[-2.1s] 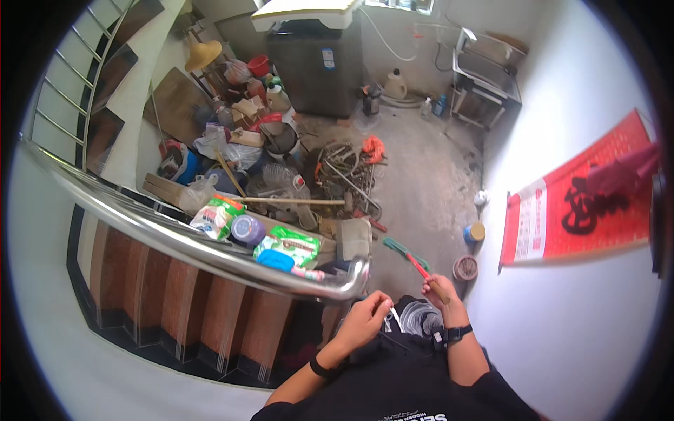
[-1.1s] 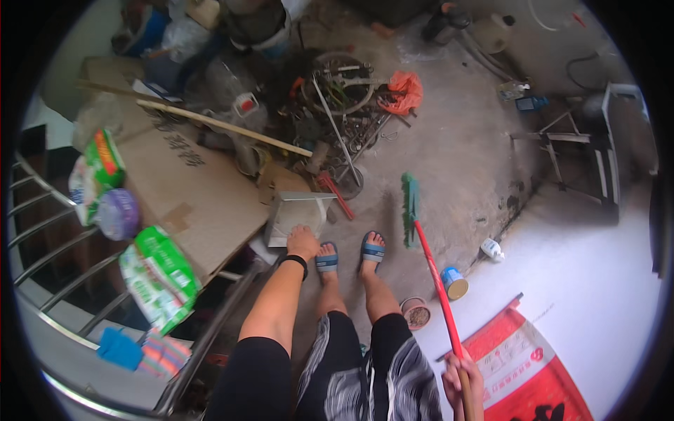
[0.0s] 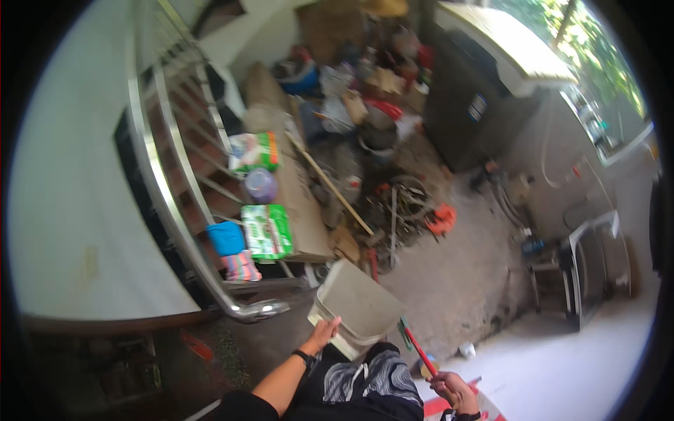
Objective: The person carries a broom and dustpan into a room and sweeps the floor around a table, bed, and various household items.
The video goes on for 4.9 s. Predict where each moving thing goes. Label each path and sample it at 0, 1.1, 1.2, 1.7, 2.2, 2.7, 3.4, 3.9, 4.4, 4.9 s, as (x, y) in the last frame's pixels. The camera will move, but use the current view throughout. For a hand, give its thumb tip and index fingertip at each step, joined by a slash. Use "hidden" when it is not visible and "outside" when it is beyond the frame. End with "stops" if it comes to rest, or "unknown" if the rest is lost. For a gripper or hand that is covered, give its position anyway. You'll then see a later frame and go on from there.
broom with red handle and green head: (420, 352) (252, 346) (233, 344) (183, 349) (150, 367) (130, 361) (103, 331) (111, 302) (102, 264) (92, 248)
beige dustpan: (355, 307) (246, 375) (239, 381) (209, 398) (181, 402) (149, 398) (131, 362) (117, 323) (95, 292) (89, 273)
left hand: (338, 320)/(333, 335) (237, 392)/(249, 387) (230, 397)/(241, 393) (203, 419)/(207, 415) (173, 418)/(175, 415) (141, 411)/(144, 408) (119, 371)/(123, 371) (104, 329)/(108, 327) (82, 298)/(86, 301) (78, 277)/(80, 280)
right hand: (435, 375)/(432, 380) (269, 337)/(270, 340) (247, 334)/(248, 336) (186, 333)/(188, 336) (150, 357)/(151, 358) (133, 356)/(134, 357) (106, 336)/(107, 338) (114, 309)/(115, 310) (104, 270)/(104, 270) (92, 253)/(93, 253)

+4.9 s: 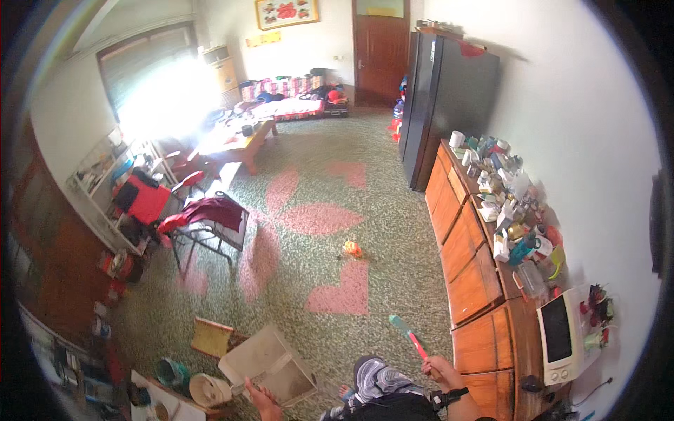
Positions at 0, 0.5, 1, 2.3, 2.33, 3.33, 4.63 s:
broom with red handle and green head: (418, 346) (376, 262) (338, 189) (335, 118) (335, 117) (359, 91) (369, 95)
beige dustpan: (269, 367) (235, 285) (231, 217) (283, 117) (284, 117) (313, 110) (332, 119)
left hand: (245, 380)/(260, 394) (210, 295)/(219, 307) (215, 222)/(222, 231) (275, 114)/(279, 118) (277, 113)/(280, 118) (312, 109)/(311, 110) (329, 107)/(330, 107)
right hand: (431, 360)/(429, 361) (367, 278)/(366, 280) (337, 207)/(337, 207) (335, 124)/(334, 124) (335, 122)/(334, 123) (359, 91)/(358, 91) (370, 88)/(371, 90)

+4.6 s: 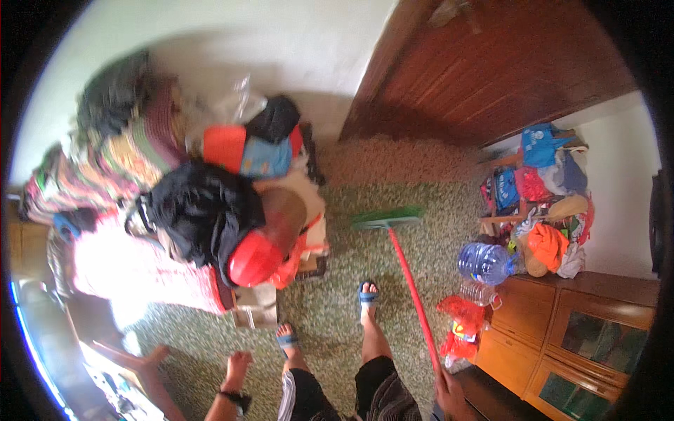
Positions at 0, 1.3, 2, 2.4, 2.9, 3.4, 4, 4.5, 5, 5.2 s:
broom with red handle and green head: (415, 300) (390, 191) (418, 253) (422, 232) (476, 222) (467, 209) (489, 199) (464, 251) (463, 222) (437, 241)
left hand: (246, 354)/(249, 356) (325, 391)/(305, 385) (315, 383)/(281, 366) (308, 375)/(290, 361) (309, 356)/(290, 363) (426, 292)/(405, 299) (451, 281)/(433, 291) (432, 295)/(416, 309) (348, 339)/(329, 351) (330, 342)/(310, 349)
right hand: (437, 375)/(435, 371) (401, 240)/(400, 242) (435, 316)/(431, 313) (426, 274)/(420, 281) (476, 266)/(468, 270) (453, 238)/(445, 239) (482, 233)/(477, 234) (478, 297)/(472, 298) (449, 253)/(440, 258) (427, 284)/(419, 288)

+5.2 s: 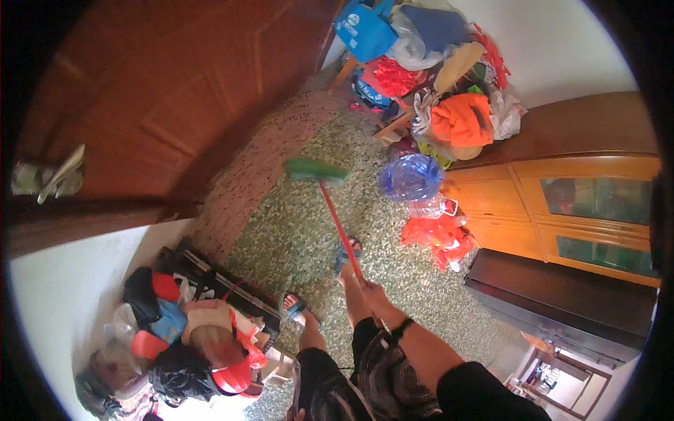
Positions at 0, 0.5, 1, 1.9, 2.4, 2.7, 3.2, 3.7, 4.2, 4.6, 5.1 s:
broom with red handle and green head: (340, 229) (290, 254) (356, 282) (372, 300) (330, 290) (377, 303) (396, 299) (391, 267) (398, 312) (388, 303) (445, 334)
left hand: (307, 406)/(306, 409) (306, 413)/(297, 408) (312, 410)/(297, 405) (306, 414)/(293, 410) (311, 418)/(301, 415) outside/(315, 419) (343, 420)/(325, 415) (358, 352)/(354, 346) (393, 358)/(382, 354) (406, 328)/(407, 328) (455, 356)/(457, 357)
right hand: (360, 280)/(359, 283) (326, 302)/(326, 293) (399, 321)/(397, 313) (397, 347)/(396, 344) (363, 324)/(358, 312) (415, 333)/(410, 325) (422, 340)/(420, 335) (418, 316)/(415, 307) (426, 364)/(425, 354) (408, 339)/(409, 335) (462, 367)/(461, 361)

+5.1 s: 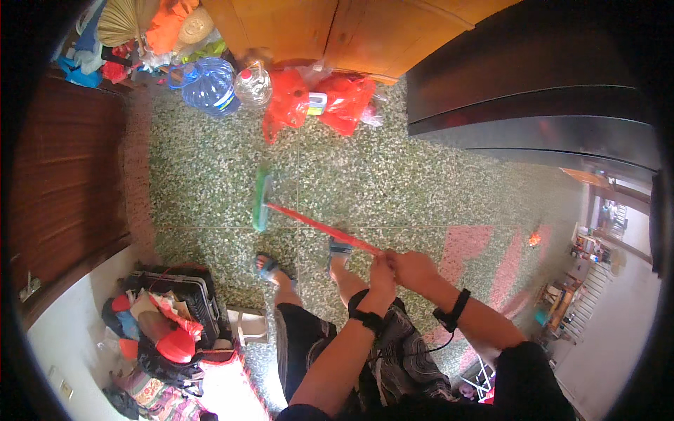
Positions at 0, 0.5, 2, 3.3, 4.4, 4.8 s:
broom with red handle and green head: (323, 227) (267, 226) (338, 227) (376, 247) (304, 312) (276, 293)
left hand: (375, 252)/(385, 251) (330, 238)/(344, 233) (372, 240)/(383, 239) (445, 252)/(456, 249) (366, 315)/(377, 316) (325, 288)/(333, 289)
right hand: (388, 269)/(386, 258) (340, 244)/(342, 242) (386, 247)/(388, 247) (457, 269)/(451, 254) (380, 339)/(364, 328) (344, 312)/(334, 301)

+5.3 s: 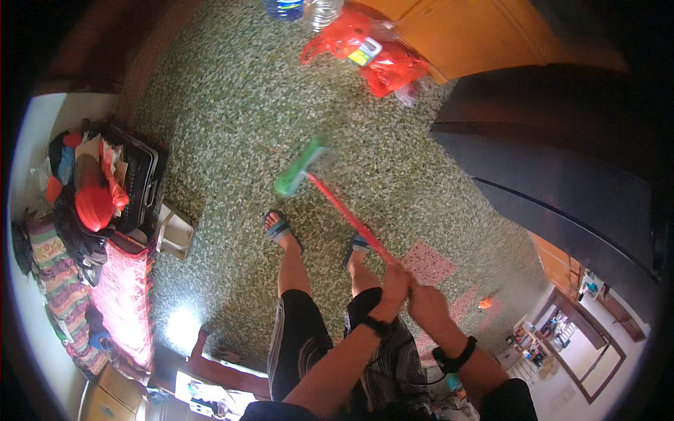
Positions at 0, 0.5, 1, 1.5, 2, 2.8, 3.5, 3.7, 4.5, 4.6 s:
broom with red handle and green head: (350, 217) (346, 199) (327, 232) (329, 221) (325, 240) (399, 245) (437, 237) (426, 230) (425, 240) (435, 227)
left hand: (390, 260)/(395, 266) (384, 233)/(386, 241) (356, 264)/(362, 267) (361, 250)/(373, 256) (372, 277)/(376, 280) (430, 283)/(431, 287) (461, 248)/(470, 255) (461, 252)/(460, 259) (436, 301)/(433, 299) (439, 291)/(431, 287)
right hand: (410, 294)/(408, 279) (397, 263)/(396, 255) (386, 290)/(387, 277) (375, 273)/(378, 268) (375, 318)/(381, 302) (441, 310)/(444, 303) (484, 276)/(485, 266) (480, 281)/(478, 271) (433, 309)/(427, 304) (432, 291)/(429, 284)

